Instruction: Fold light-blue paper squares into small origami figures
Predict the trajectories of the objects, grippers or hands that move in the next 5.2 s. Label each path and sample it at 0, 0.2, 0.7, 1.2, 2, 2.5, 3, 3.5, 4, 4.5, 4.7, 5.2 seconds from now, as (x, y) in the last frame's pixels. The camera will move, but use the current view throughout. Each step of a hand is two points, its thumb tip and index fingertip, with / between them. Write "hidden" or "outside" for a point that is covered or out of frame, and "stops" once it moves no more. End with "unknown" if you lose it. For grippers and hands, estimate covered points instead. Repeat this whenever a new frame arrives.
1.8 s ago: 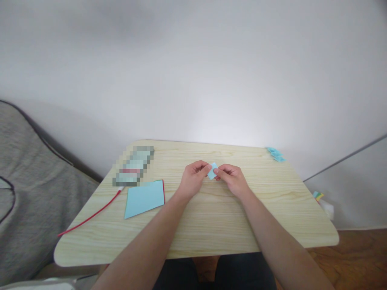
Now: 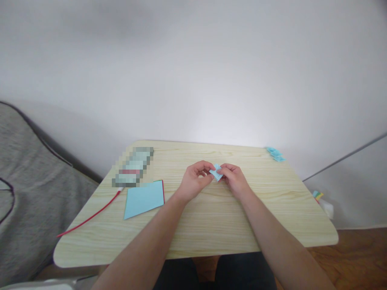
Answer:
small folded light-blue paper: (216, 172) (217, 171) (214, 169) (213, 167) (214, 168) (213, 169) (213, 168) (216, 171) (216, 170) (217, 170) (217, 170) (213, 183)
left hand: (216, 176)/(216, 171) (215, 174)/(215, 170) (213, 171)/(213, 168) (211, 168)/(211, 166) (211, 167)/(208, 166) (212, 168)/(207, 166) (213, 169)/(210, 164) (215, 171)/(213, 168) (214, 171)/(211, 169) (214, 170)/(213, 169) (214, 169)/(213, 169) (206, 171)/(209, 172)
right hand: (217, 171)/(219, 174) (218, 171)/(218, 174) (220, 170)/(218, 162) (219, 171)/(218, 167) (219, 167)/(218, 167) (218, 168)/(222, 168) (218, 167)/(218, 164) (218, 168)/(219, 167) (218, 168)/(221, 168) (219, 167)/(219, 162) (219, 167)/(219, 164) (213, 178)/(216, 173)

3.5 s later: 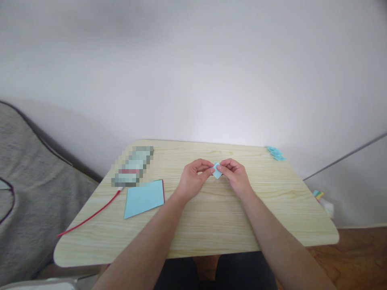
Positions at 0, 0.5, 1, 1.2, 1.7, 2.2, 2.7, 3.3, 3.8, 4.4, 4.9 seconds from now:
small folded light-blue paper: (216, 170) (216, 170) (217, 169) (217, 170) (213, 182) (212, 207) (212, 211) (211, 210) (213, 209) stops
left hand: (216, 170)/(213, 167) (214, 170)/(211, 168) (214, 169)/(213, 168) (214, 169)/(213, 168) (206, 170)/(209, 171) (206, 207)/(208, 205) (205, 211)/(207, 213) (201, 216)/(207, 215) (202, 215)/(209, 213) (206, 215)/(205, 218) (211, 208)/(206, 216)
right hand: (218, 167)/(219, 166) (218, 167)/(221, 167) (219, 167)/(219, 162) (219, 166)/(219, 163) (213, 177)/(216, 172) (215, 202)/(217, 201) (215, 210)/(216, 207) (211, 208)/(214, 210) (211, 208)/(214, 208) (212, 208)/(214, 207) (220, 206)/(222, 209)

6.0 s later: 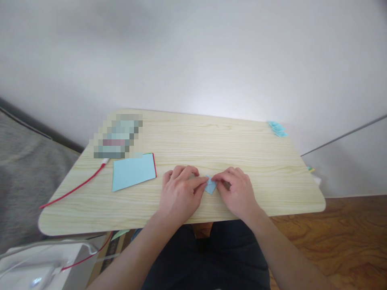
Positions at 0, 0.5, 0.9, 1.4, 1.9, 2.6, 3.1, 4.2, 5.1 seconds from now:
small folded light-blue paper: (210, 184) (208, 182) (209, 182) (216, 174) (213, 182) (210, 181) stops
left hand: (205, 182)/(209, 180) (203, 181)/(210, 175) (204, 179)/(209, 176) (211, 170)/(212, 170) (208, 184)/(214, 181) (203, 185)/(203, 186) (204, 183)/(203, 185) (204, 181)/(200, 186) (204, 183)/(206, 180)
right hand: (219, 181)/(214, 182) (213, 182)/(215, 183) (213, 182)/(216, 180) (215, 179)/(219, 172) (219, 184)/(216, 183) (218, 185)/(217, 184) (216, 181)/(219, 184) (217, 181)/(219, 183) (219, 183)/(215, 182)

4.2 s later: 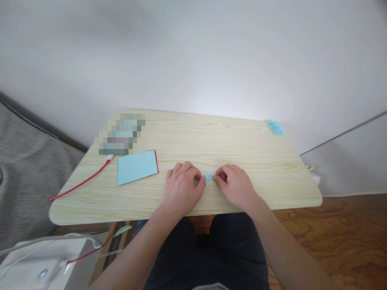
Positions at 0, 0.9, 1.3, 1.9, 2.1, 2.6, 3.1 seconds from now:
small folded light-blue paper: (209, 176) (209, 176) (210, 177) (210, 175) (206, 178) (206, 175) (208, 166)
left hand: (203, 177)/(200, 181) (204, 178)/(205, 176) (204, 178)/(208, 176) (204, 179)/(208, 177) (202, 182)/(209, 176) (201, 178)/(203, 178) (200, 166)/(203, 164)
right hand: (216, 176)/(218, 179) (218, 178)/(214, 177) (221, 179)/(216, 179) (212, 177)/(215, 178) (212, 177)/(212, 176) (213, 177)/(212, 174) (207, 165)/(208, 160)

